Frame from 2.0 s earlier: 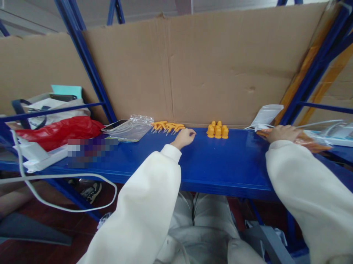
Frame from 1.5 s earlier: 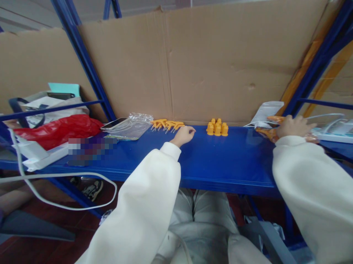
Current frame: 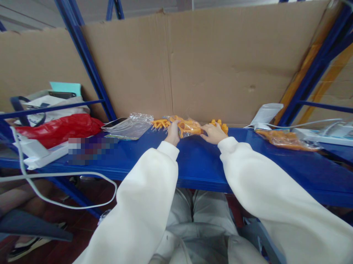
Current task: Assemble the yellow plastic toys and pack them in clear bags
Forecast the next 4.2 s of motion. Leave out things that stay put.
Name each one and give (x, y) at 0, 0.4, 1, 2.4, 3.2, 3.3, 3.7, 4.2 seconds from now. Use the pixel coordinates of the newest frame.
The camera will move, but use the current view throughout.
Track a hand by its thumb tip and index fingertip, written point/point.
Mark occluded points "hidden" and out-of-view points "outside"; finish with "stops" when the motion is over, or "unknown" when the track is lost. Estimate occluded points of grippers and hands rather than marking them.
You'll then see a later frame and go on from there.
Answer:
clear plastic bag with colorful header: (187, 127) (189, 125) (195, 120) (199, 126) (185, 127) (185, 127) (190, 128) (191, 127)
bunch of yellow plastic tube parts: (188, 127) (189, 125) (190, 120) (196, 126) (186, 127) (186, 127) (190, 125) (191, 126)
right hand: (200, 134)/(198, 130) (206, 125)/(205, 128) (213, 119)/(213, 120) (214, 123)/(214, 121) (194, 129)/(194, 131) (194, 130)/(194, 132) (197, 129)/(200, 127) (198, 129)/(201, 126)

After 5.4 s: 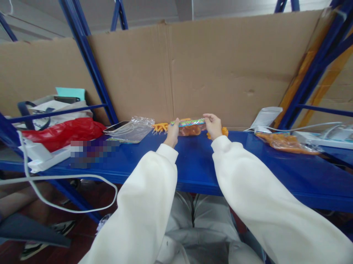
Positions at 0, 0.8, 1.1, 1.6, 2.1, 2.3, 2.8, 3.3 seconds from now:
clear plastic bag with colorful header: (191, 126) (192, 127) (194, 127) (193, 123) (191, 122) (191, 123) (190, 118) (192, 116)
left hand: (179, 116)/(182, 120) (175, 120)/(179, 121) (183, 124)/(182, 120) (184, 119)/(181, 114) (178, 114)/(177, 111) (176, 113)/(181, 118) (168, 104)/(177, 109) (160, 101)/(173, 103)
right hand: (202, 117)/(201, 115) (206, 115)/(206, 112) (205, 116)/(209, 115) (200, 114)/(202, 117) (200, 111)/(202, 115) (201, 111)/(202, 115) (204, 105)/(201, 108) (217, 96)/(203, 99)

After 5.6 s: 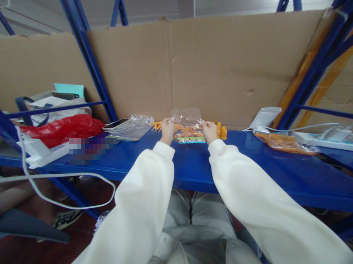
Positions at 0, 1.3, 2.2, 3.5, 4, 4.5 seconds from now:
clear plastic bag with colorful header: (188, 127) (190, 131) (191, 132) (191, 137) stops
left hand: (173, 120)/(172, 119) (170, 120)/(169, 121) (173, 118)/(177, 121) (175, 115)/(176, 122) (174, 119)/(175, 124) (177, 120)/(179, 124)
right hand: (200, 118)/(200, 126) (202, 120)/(205, 124) (203, 122)/(206, 122) (203, 122)/(207, 125) (207, 123)/(210, 120) (206, 124)/(208, 123)

